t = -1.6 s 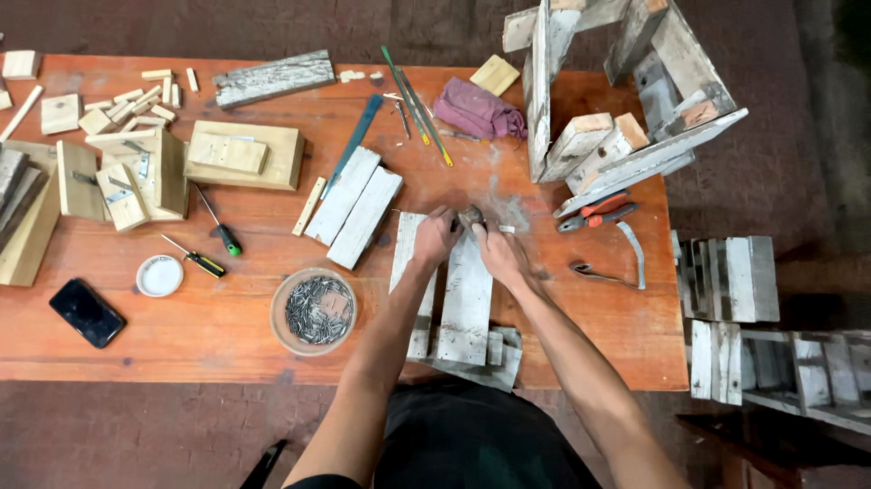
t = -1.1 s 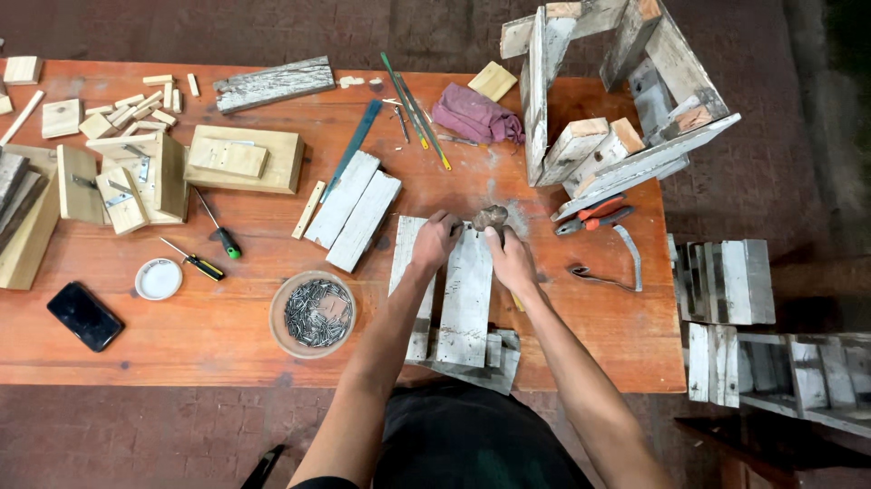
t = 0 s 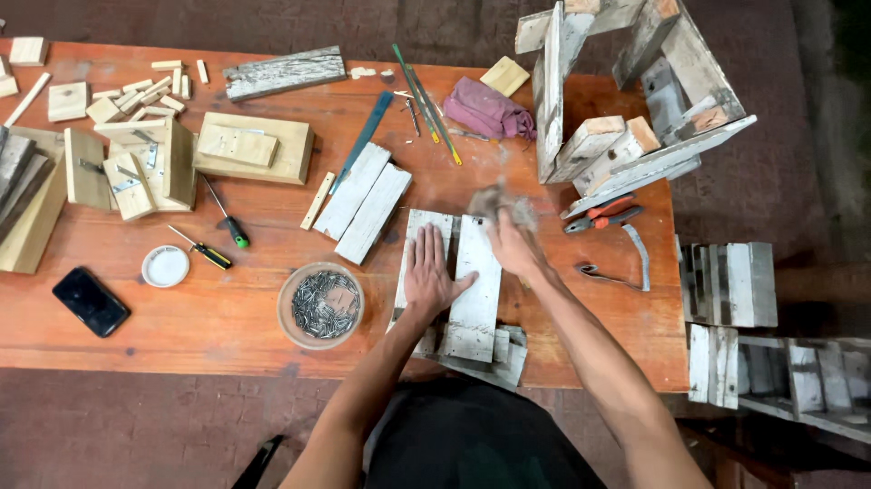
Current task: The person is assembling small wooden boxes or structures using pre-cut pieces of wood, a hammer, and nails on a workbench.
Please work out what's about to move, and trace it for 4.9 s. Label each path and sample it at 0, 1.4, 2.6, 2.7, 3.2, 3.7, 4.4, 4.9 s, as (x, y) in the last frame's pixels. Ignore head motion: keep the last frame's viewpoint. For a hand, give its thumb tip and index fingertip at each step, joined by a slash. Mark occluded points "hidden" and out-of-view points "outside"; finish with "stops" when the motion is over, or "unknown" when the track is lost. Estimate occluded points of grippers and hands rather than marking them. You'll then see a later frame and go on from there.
hammer with yellow handle: (501, 228) (509, 226) (527, 263) (525, 263) (520, 260) (515, 249) (538, 262) (508, 240)
left hand: (479, 278)/(437, 230) (480, 278)/(438, 232) (481, 278)/(439, 232) (481, 277)/(439, 232) (478, 228)/(470, 212) (477, 223)/(470, 215) (476, 231)/(473, 213) (477, 263)/(438, 222)
right hand: (487, 224)/(497, 214) (498, 220)/(514, 213) (517, 262)/(528, 258) (515, 260)/(525, 256) (506, 256)/(517, 251) (502, 242)/(511, 238) (530, 251)/(542, 254) (496, 237)/(505, 233)

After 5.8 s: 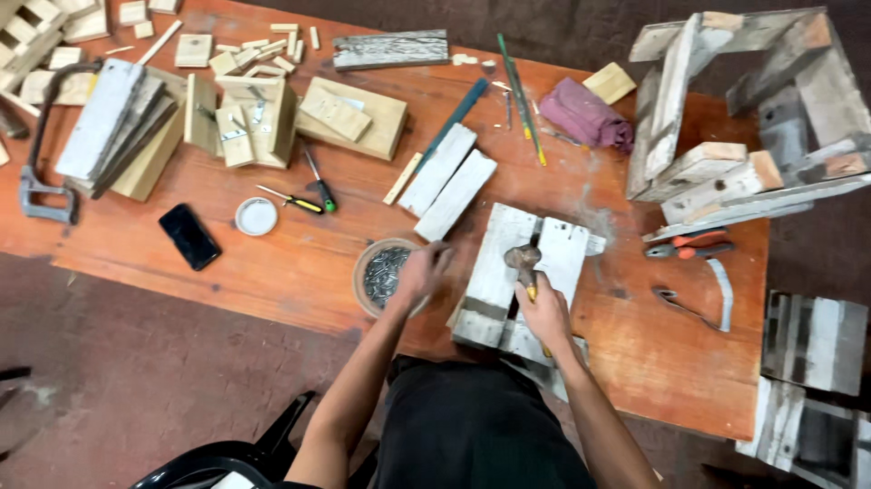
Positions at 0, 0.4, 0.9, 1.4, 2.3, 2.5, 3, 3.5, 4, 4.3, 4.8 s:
hammer with yellow handle: (531, 287) (466, 297) (472, 293) (493, 300) (475, 302) (463, 301) (466, 301) stops
left hand: (454, 255)/(453, 249) (406, 278)/(406, 273) (411, 278)/(406, 273) (448, 274)/(448, 272) (410, 274)/(401, 273) (404, 273)/(397, 273) (412, 269)/(410, 259) (411, 264)/(410, 260) (409, 270)/(404, 267) (410, 267)/(405, 262) (407, 260)/(399, 265)
right hand: (520, 287)/(529, 283) (445, 291)/(462, 283) (455, 288)/(470, 283) (478, 295)/(485, 302) (462, 300)/(468, 302) (449, 296)/(457, 301) (451, 300)/(458, 301) stops

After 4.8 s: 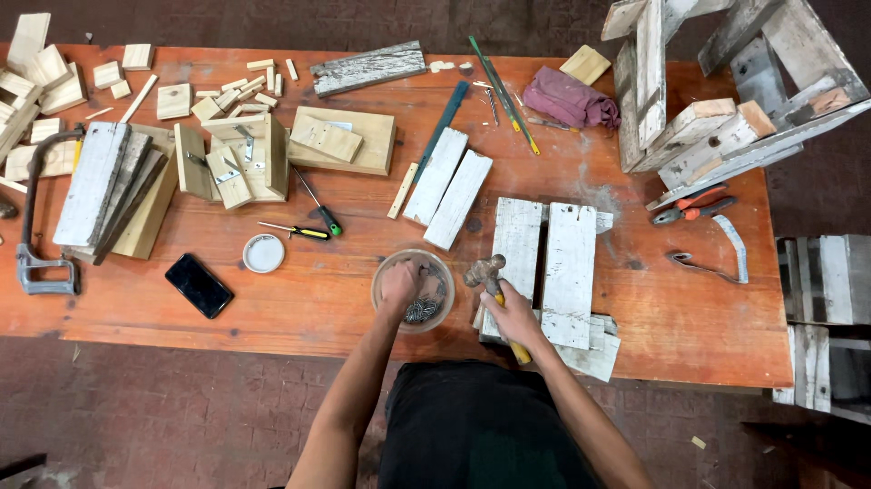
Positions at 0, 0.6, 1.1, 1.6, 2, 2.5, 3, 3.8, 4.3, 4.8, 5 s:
hammer with yellow handle: (498, 299) (497, 300) (510, 301) (583, 299) (638, 293) (638, 246) (634, 244) (637, 244) (648, 239) (638, 230) (630, 226)
left hand: (423, 271)/(414, 278) (424, 273)/(421, 274) (447, 261)/(447, 267) (529, 259)/(536, 263) (582, 247)/(590, 243) (567, 210)/(563, 209) (582, 212)/(579, 208) (583, 211)/(579, 207) (579, 216)/(574, 214) stops
right hand: (482, 295)/(488, 299) (483, 299)/(487, 301) (497, 294)/(499, 300) (569, 297)/(570, 297) (623, 290)/(623, 293) (623, 243)/(630, 248) (621, 245)/(623, 243) (624, 242)/(625, 240) (634, 235)/(641, 228) (625, 223)/(630, 215) (620, 222)/(624, 213)

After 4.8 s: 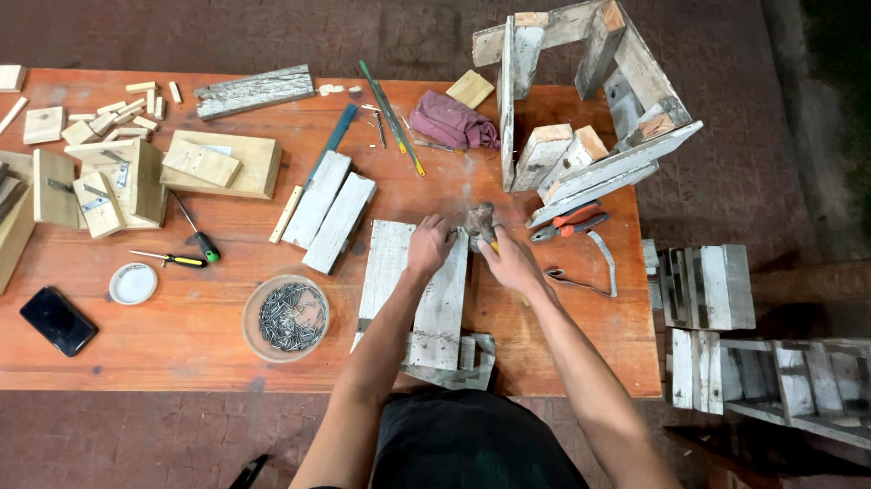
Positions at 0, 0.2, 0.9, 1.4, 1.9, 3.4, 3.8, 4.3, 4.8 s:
hammer with yellow handle: (494, 247) (487, 243) (482, 245) stops

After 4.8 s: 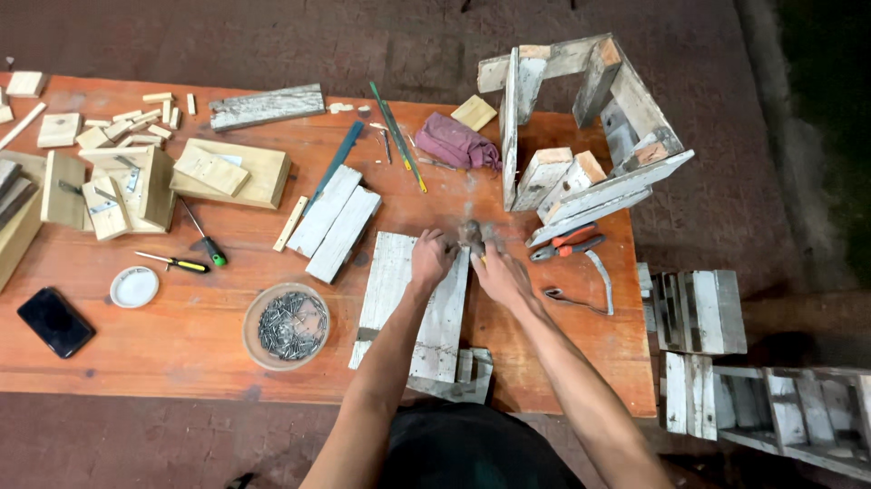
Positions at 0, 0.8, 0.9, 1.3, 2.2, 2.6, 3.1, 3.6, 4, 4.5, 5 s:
hammer with yellow handle: (482, 255) (463, 250) (455, 243) (454, 243) (435, 234) (424, 234) (420, 239) (419, 242) (413, 242) (419, 247) (481, 285)
left hand: (454, 250)/(450, 250) (443, 285)/(428, 248) stops
right hand: (473, 258)/(485, 246) (478, 251)/(489, 245) (474, 253)/(485, 246) (479, 250)/(486, 257) (472, 257)/(484, 261) (465, 257)/(479, 261) (460, 254)/(478, 254) (461, 256)/(477, 260) (457, 259)/(476, 256) (463, 262)/(479, 268) (500, 291)/(516, 295)

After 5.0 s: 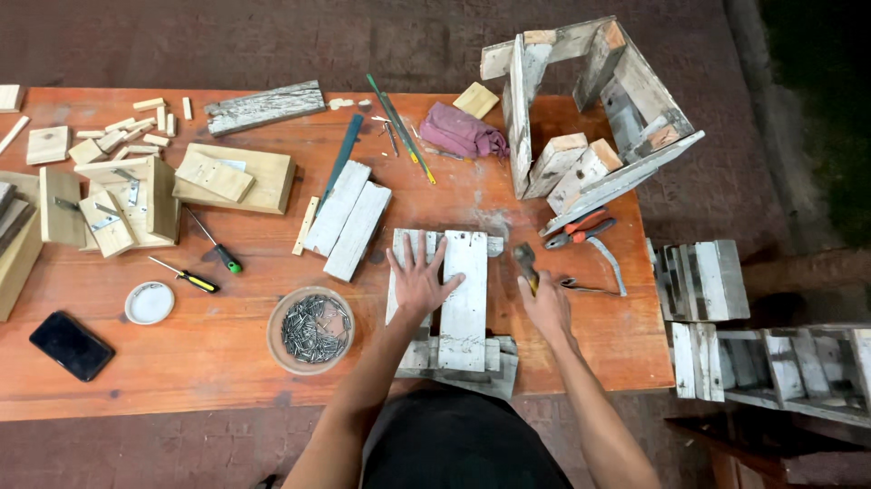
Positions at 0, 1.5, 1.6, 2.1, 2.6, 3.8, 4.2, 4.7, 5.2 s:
hammer with yellow handle: (532, 283) (529, 315) stops
white wooden slat panel with two end blocks: (442, 300) (444, 303) (441, 303) (432, 288) (400, 272) (391, 269) (404, 272) (447, 252) (432, 254)
left hand: (463, 277)/(445, 241) (440, 293)/(388, 264) (437, 293)/(386, 264) (429, 274)/(400, 262) (403, 272)/(404, 271) (407, 266)/(406, 265) (418, 258)/(413, 256) (333, 234)/(378, 238) (377, 280)/(372, 245)
right hand: (521, 280)/(535, 282) (476, 299)/(481, 293) (475, 299)/(482, 292) (464, 285)/(455, 267) (427, 348)/(409, 302) (426, 261)/(453, 206) (437, 235)/(443, 214) (493, 249)/(509, 242) (477, 253)/(496, 247)

